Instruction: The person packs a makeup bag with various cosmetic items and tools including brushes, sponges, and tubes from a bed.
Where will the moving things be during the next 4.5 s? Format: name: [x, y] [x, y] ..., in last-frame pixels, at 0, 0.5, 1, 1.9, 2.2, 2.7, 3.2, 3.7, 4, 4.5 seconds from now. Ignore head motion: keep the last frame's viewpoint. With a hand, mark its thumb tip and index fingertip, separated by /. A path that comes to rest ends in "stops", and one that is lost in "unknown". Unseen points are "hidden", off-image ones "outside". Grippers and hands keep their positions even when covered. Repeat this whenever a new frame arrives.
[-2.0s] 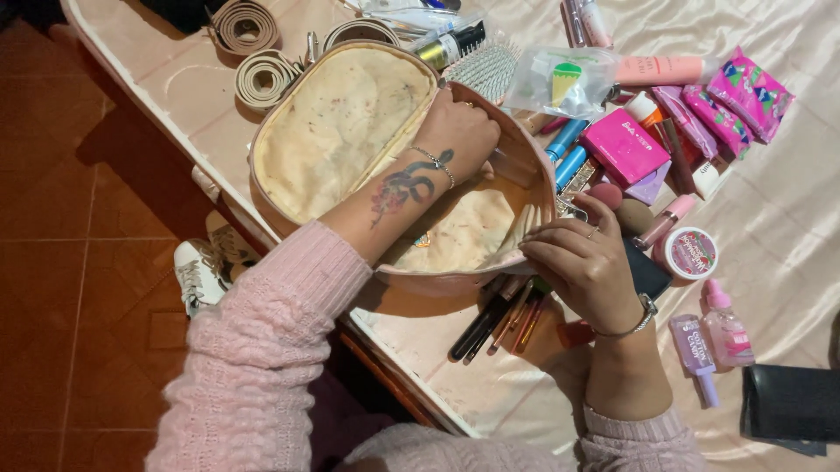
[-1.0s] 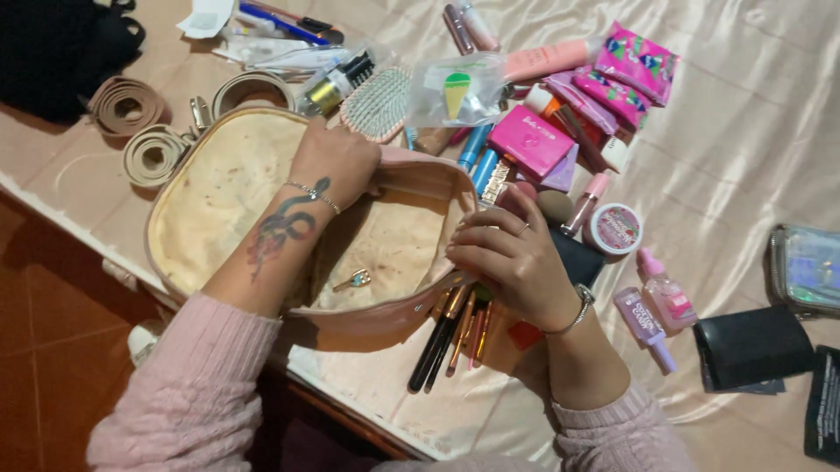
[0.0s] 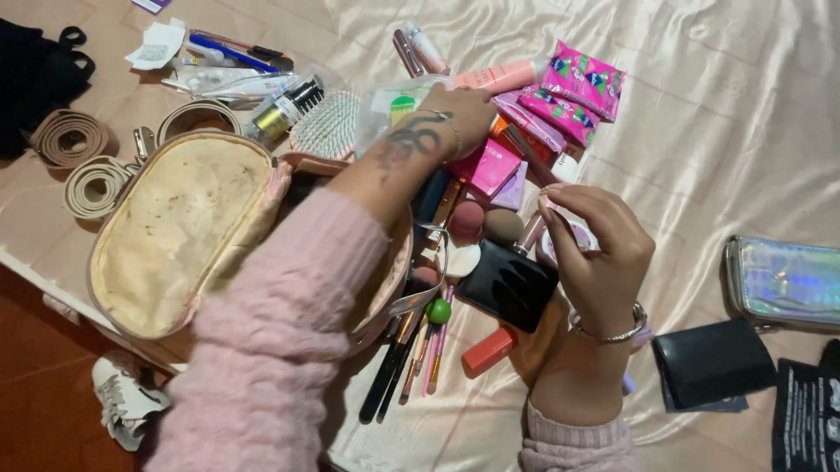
pink makeup bag: [249, 239] [249, 239] [249, 239] [249, 239] [249, 239] [251, 243] [254, 248] [259, 246] [243, 252] [233, 262]
orange sunscreen tube: [525, 142] [515, 136] [327, 119] [328, 250] [335, 255] [338, 241] [331, 244] [320, 244] [313, 259] [313, 259]
clear pouch with ice cream cone item: [398, 108] [398, 108] [398, 108] [398, 108] [398, 108] [398, 108] [398, 108] [398, 108] [398, 108] [419, 107]
left hand: [472, 128]/[479, 122] [476, 115]/[477, 109] [242, 141]/[256, 102] [287, 228]/[285, 224] [332, 269]/[307, 231] [357, 261]/[306, 229] [346, 269]/[336, 260] [354, 308]/[334, 258] [389, 190]/[377, 165] [404, 134]/[409, 102]
right hand: [544, 204]/[554, 191] [538, 193]/[549, 190] [521, 189]/[529, 182] [438, 258]/[427, 241] [413, 307]/[383, 268] [423, 300]/[413, 285] [424, 300]/[415, 284] [427, 304]/[412, 285] [433, 296]/[424, 269] [453, 266]/[451, 245]

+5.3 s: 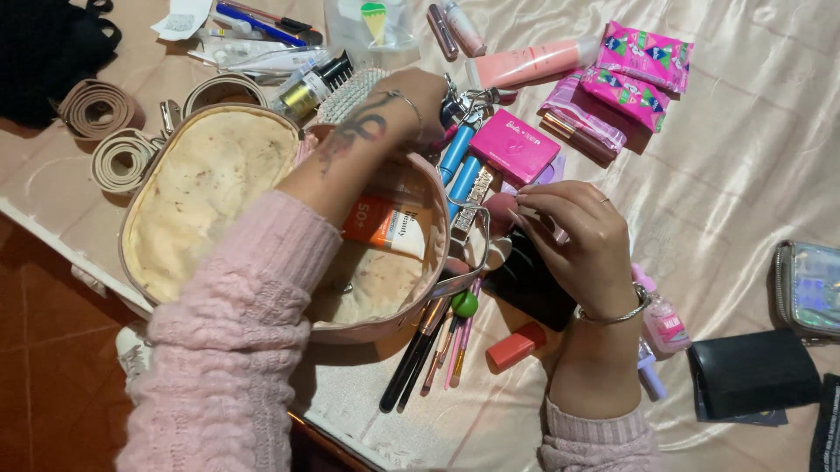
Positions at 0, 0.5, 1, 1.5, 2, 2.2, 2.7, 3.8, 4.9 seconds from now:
beige foundation bottle with dark cap: hidden [414, 96] [402, 213] [410, 216] [402, 225] stops
pink makeup sponge: [500, 211] [500, 211] [500, 211] [500, 211] [513, 212] [518, 198] [452, 305] [361, 151] [364, 166]
left hand: [438, 128]/[434, 104] [433, 116]/[416, 62] [412, 231]/[398, 191] [413, 238]/[402, 195] [411, 235]/[399, 155] [369, 173]/[322, 96] [442, 307]/[457, 284] [348, 148]/[345, 144] [430, 194]/[446, 168]
right hand: [519, 217]/[523, 198] [518, 215]/[525, 196] [513, 217]/[515, 200] [520, 216]/[521, 198] [512, 235]/[508, 186] [519, 212]/[540, 171] [482, 323]/[507, 310] [566, 229]/[583, 221] [536, 240]/[544, 209]

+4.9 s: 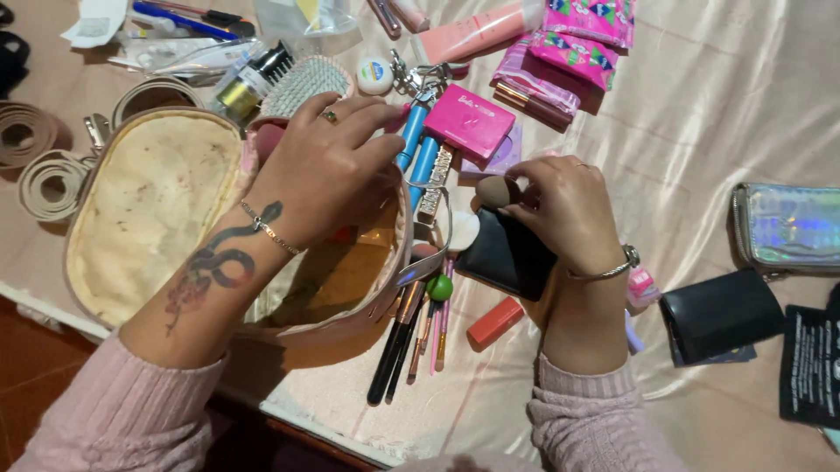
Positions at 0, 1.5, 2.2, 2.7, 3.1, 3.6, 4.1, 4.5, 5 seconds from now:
brown makeup sponge: [497, 191] [381, 145] [377, 146] [346, 149] stops
bunch of makeup brushes: [412, 333] [412, 333] [412, 333] [412, 333] [412, 333] [412, 333] [433, 308] [427, 274] [456, 290]
small round green cap: [440, 287] [440, 287] [440, 287] [440, 287] [440, 287] [440, 287] [440, 287] [440, 287] [470, 258]
round white cotton pad: [459, 231] [459, 231] [459, 231] [459, 231] [459, 231] [459, 231] [459, 231] [459, 231] [485, 222]
left hand: [385, 173]/[396, 144] [388, 172]/[391, 127] [382, 167]/[392, 113] [345, 177]/[345, 100] [329, 182]/[322, 109] [328, 187]/[321, 114] [439, 351]/[419, 309] [467, 311]/[434, 256] [459, 271]/[458, 226]
right hand: [507, 209]/[511, 177] [433, 228]/[431, 198] [438, 254]/[411, 245] [512, 200]/[507, 158] [509, 209]/[499, 154] [511, 223]/[487, 178] [502, 221]/[489, 182] [500, 223]/[486, 183] [507, 220]/[489, 180]

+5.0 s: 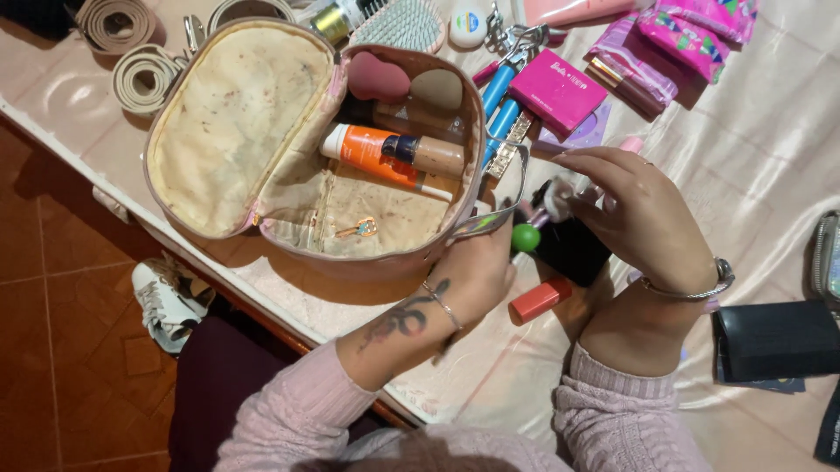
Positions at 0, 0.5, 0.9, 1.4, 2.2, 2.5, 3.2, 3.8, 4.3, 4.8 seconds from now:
bunch of makeup brushes: [496, 269] [528, 255] [518, 276] [525, 247] [570, 287] [400, 227] [415, 254] [346, 139] [510, 157] [653, 125]
small round green cap: [525, 237] [532, 215] [557, 239] [603, 283] [603, 283] [603, 283] [603, 283] [603, 283] [603, 283] hidden
round white cotton pad: [562, 199] [638, 145] [578, 161] [578, 161] [578, 161] [578, 161] [578, 161] [578, 161] [578, 161] hidden
left hand: [502, 249]/[509, 202] [555, 254]/[562, 208] [553, 264]/[569, 246] [559, 271]/[558, 192] [563, 290]/[574, 240] [443, 262]/[455, 207] [395, 246]/[403, 246] [379, 167]/[374, 140] [483, 190]/[501, 138] [633, 207]/[668, 155]
right hand: [572, 203]/[562, 156] [627, 149]/[645, 114] [538, 232]/[534, 207] [561, 191]/[562, 136] [648, 196]/[654, 159] [539, 240]/[547, 202] [505, 280]/[482, 265] [502, 272]/[474, 253] [505, 259]/[525, 172] [666, 153]/[645, 129]

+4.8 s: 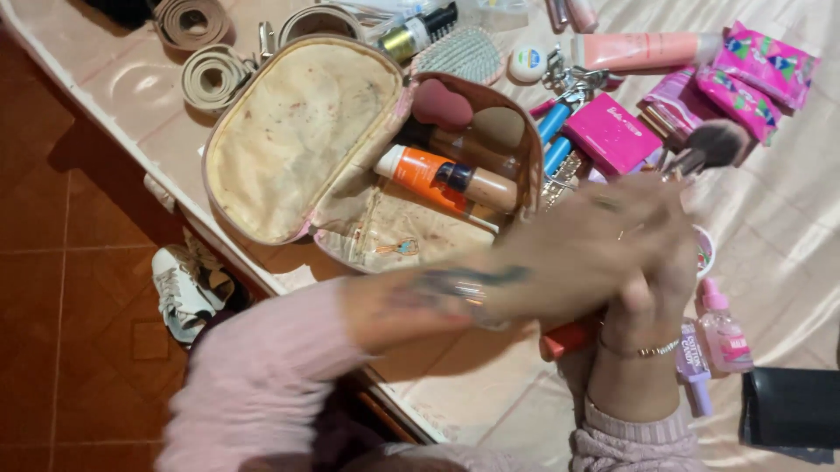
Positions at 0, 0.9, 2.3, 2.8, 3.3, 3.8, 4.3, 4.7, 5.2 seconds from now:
pink makeup bag: [371, 160] [395, 169] [397, 163] [385, 167] [376, 166] [390, 165] stops
orange sunscreen tube: [427, 178] [427, 178] [427, 178] [473, 168] [486, 123] [553, 53] [633, 22] [564, 70] [626, 134]
beige foundation bottle with dark cap: [478, 185] [509, 194] [554, 114] stops
pink makeup sponge: [442, 105] [442, 105] hidden [466, 118] [521, 84] [592, 40] [599, 51] [605, 62] [615, 80]
brown makeup sponge: [499, 128] [499, 128] hidden [526, 124] [580, 106] [653, 82] [660, 80] [665, 78] [703, 127]
bunch of makeup brushes: [663, 177] [655, 176] [665, 168] [656, 175] [660, 174] [661, 168] [666, 173] [673, 182] [727, 171]
left hand: [641, 247]/[677, 203] [467, 226]/[535, 146] [496, 185]/[526, 119] [471, 187]/[517, 150] [453, 144]/[492, 106] [598, 106]/[618, 102] [617, 38]/[654, 40] [621, 116]/[663, 103] [682, 229]/[742, 151]
right hand: [671, 204]/[654, 181] [642, 170]/[636, 162] [644, 164]/[640, 153] [640, 166]/[636, 153] [642, 166]/[638, 154] [643, 160]/[639, 155] [646, 168]/[644, 156] [666, 170]/[665, 155] [685, 201]/[694, 166]

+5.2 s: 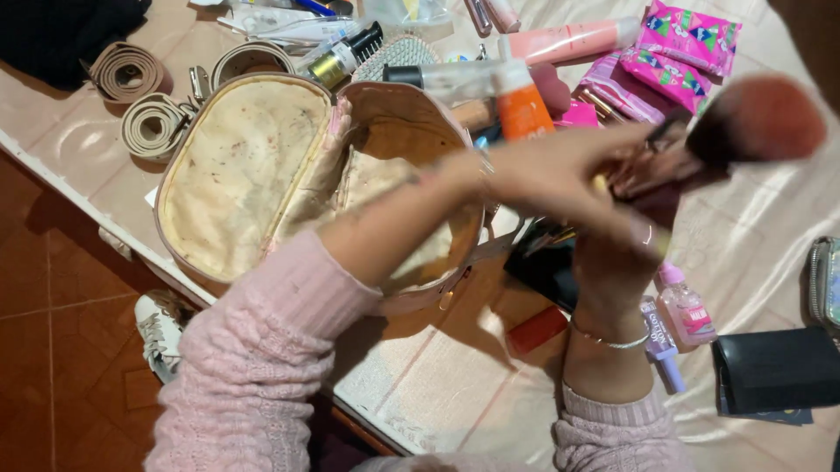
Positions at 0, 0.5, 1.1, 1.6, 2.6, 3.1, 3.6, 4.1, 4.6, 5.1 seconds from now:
pink makeup bag: [319, 191] [319, 191] [319, 191] [319, 191] [319, 191] [319, 191] [319, 191] [319, 191] [319, 191] [407, 188]
brown makeup sponge: [638, 129] [704, 201] hidden hidden hidden hidden hidden hidden [765, 223] [765, 223]
bunch of makeup brushes: [669, 164] [627, 162] [401, 125] [379, 207] [398, 181] [418, 136] stops
thin pink makeup brush: hidden hidden [600, 249] [607, 245] [620, 245] [626, 250] hidden hidden hidden [361, 225]
left hand: [637, 221]/[685, 140] [648, 215]/[662, 172] [455, 109]/[445, 106] [412, 232]/[399, 194] [406, 224]/[414, 190] [558, 248]/[571, 230] [461, 176]/[470, 160] [400, 192]/[396, 176] [361, 226]/[351, 183] [491, 349]/[512, 310]
right hand: [638, 192]/[644, 156] [584, 190]/[690, 169] [669, 217]/[766, 202] [689, 237]/[651, 218] [694, 255]/[690, 224] [725, 285]/[714, 227] [750, 269]/[770, 198] [703, 237]/[746, 178] [673, 215]/[722, 173] [634, 188]/[651, 162]

